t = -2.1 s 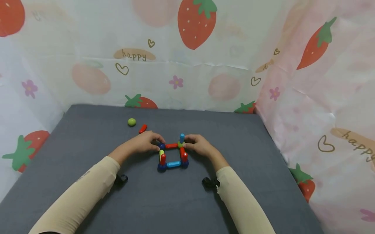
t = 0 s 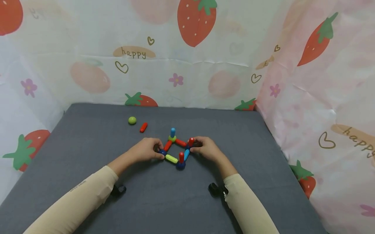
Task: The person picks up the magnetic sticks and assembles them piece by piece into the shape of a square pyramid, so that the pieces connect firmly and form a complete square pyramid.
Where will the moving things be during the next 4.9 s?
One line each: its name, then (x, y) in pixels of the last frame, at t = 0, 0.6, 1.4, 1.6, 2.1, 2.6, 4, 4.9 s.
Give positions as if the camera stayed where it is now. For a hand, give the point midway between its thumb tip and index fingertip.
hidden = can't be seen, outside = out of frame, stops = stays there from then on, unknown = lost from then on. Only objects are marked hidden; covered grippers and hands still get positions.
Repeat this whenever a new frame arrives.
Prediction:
red magnetic stick: (144, 127) (144, 127) (144, 127) (144, 127) (144, 127) (144, 127) (147, 125) (152, 131)
left hand: (163, 152) (165, 156) (163, 154) (158, 145) (146, 128) (146, 126) (147, 126) (152, 133)

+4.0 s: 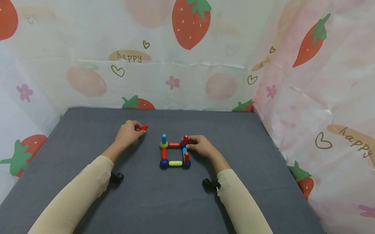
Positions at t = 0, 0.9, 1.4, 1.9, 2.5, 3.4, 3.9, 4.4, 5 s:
red magnetic stick: (144, 128) (148, 134) (156, 143) (162, 152) (164, 157) stops
left hand: (145, 129) (149, 136) (156, 144) (163, 152) (165, 157) (164, 158) stops
right hand: (182, 141) (182, 141) (182, 141) (182, 141) (182, 141) (189, 140) (186, 148) (182, 157) (178, 158)

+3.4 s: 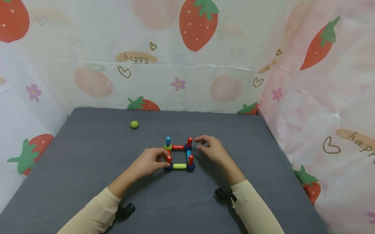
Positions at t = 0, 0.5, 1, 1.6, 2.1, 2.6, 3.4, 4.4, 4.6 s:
left hand: (169, 160) (168, 160) (168, 161) (167, 161) (168, 160) (168, 160) (168, 160) (167, 158) (162, 154)
right hand: (193, 142) (191, 150) (186, 159) (183, 160) (179, 159) (177, 159) (177, 159) (180, 155) (184, 151)

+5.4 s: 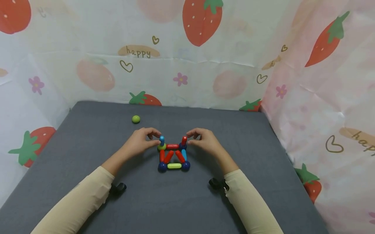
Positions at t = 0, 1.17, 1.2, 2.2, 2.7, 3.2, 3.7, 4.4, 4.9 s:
left hand: (161, 138) (167, 141) (167, 142) (170, 145) (170, 146) (171, 145) (170, 146) (169, 144) (155, 131)
right hand: (185, 137) (179, 141) (179, 141) (176, 146) (176, 145) (185, 150) (184, 160) stops

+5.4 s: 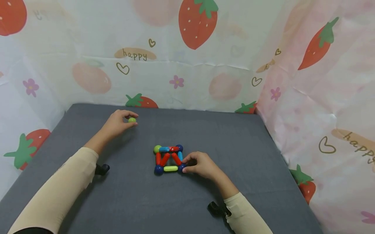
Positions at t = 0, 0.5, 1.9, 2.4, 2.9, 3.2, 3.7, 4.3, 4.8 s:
green magnetic ball: (132, 121) (132, 122) (143, 123) (151, 126) (159, 132) (165, 138) (170, 146) (171, 150) (171, 149)
left hand: (139, 121) (135, 117) (145, 122) (152, 126) (160, 132) (165, 138) (170, 145) (171, 148) (172, 147)

